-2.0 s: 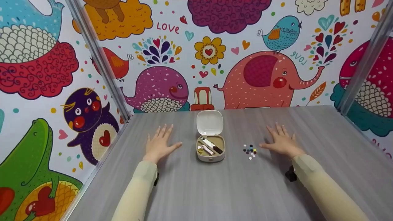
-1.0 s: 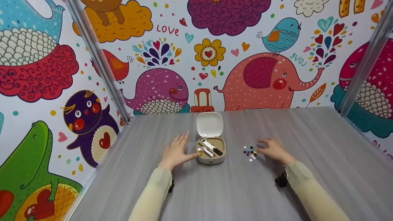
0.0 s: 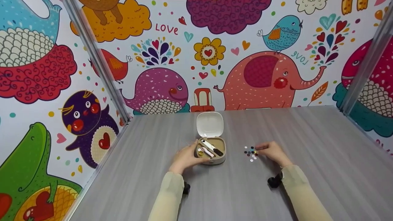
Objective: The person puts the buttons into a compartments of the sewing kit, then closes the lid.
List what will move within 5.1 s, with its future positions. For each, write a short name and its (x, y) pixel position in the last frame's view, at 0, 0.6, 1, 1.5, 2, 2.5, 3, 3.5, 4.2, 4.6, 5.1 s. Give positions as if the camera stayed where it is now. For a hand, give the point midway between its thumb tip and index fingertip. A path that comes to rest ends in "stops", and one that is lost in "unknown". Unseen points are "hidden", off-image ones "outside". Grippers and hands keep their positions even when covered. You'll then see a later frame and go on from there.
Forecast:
yellow button: (255, 152) (256, 152) (256, 152) (256, 153) (257, 153) (258, 153) (258, 153) (258, 153) (256, 150) (252, 148) (246, 147)
right hand: (255, 153) (255, 154) (255, 154) (256, 155) (258, 155) (257, 156) (259, 157) (259, 155) (257, 154) (253, 152) (248, 151)

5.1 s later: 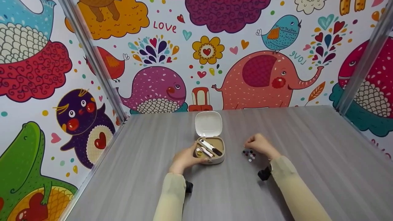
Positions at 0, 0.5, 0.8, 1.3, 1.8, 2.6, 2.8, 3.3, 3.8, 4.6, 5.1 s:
yellow button: (245, 147) (236, 146) (231, 146) (224, 145) (222, 146) stops
right hand: (246, 150) (236, 149) (230, 148) (225, 149) (221, 150) (221, 150) (221, 149) (240, 147) (253, 154) (254, 156) (254, 158)

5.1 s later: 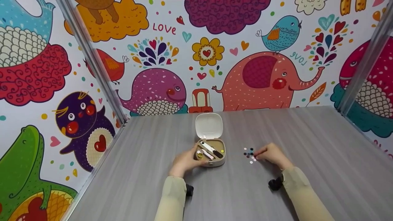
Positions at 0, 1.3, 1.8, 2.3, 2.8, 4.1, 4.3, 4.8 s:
dark red button: (255, 155) (256, 155) (255, 151) (252, 149) (250, 148) (235, 149) (232, 149) (227, 148)
right hand: (255, 160) (257, 157) (256, 152) (253, 152) (250, 152) (234, 151) (232, 151) (227, 150)

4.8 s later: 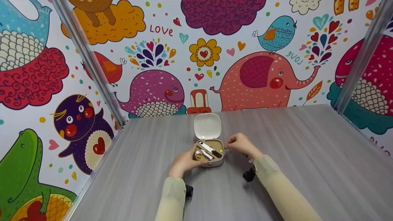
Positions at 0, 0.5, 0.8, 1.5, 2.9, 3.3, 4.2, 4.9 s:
right hand: (226, 150) (223, 150) (220, 149) (218, 151) (239, 147) (251, 154) (254, 160) (254, 159)

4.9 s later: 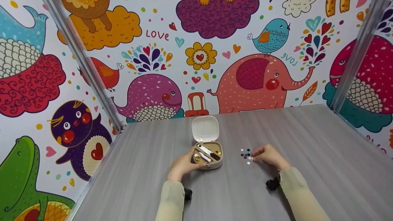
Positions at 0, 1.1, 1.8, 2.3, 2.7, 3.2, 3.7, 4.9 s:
pale pink button: (252, 160) (253, 159) (254, 160) (254, 159) (255, 157) (254, 151) (249, 150) (230, 148)
right hand: (252, 160) (252, 162) (255, 162) (255, 161) (255, 160) (254, 154) (250, 153) (230, 151)

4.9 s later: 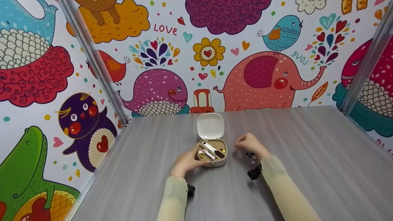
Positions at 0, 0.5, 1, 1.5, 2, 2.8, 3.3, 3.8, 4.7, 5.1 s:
pale pink button: (235, 147) (227, 146) (225, 146) stops
right hand: (235, 150) (226, 149) (224, 151) (223, 150) (227, 148) (254, 150) (253, 151) (254, 153) (256, 150) (253, 147)

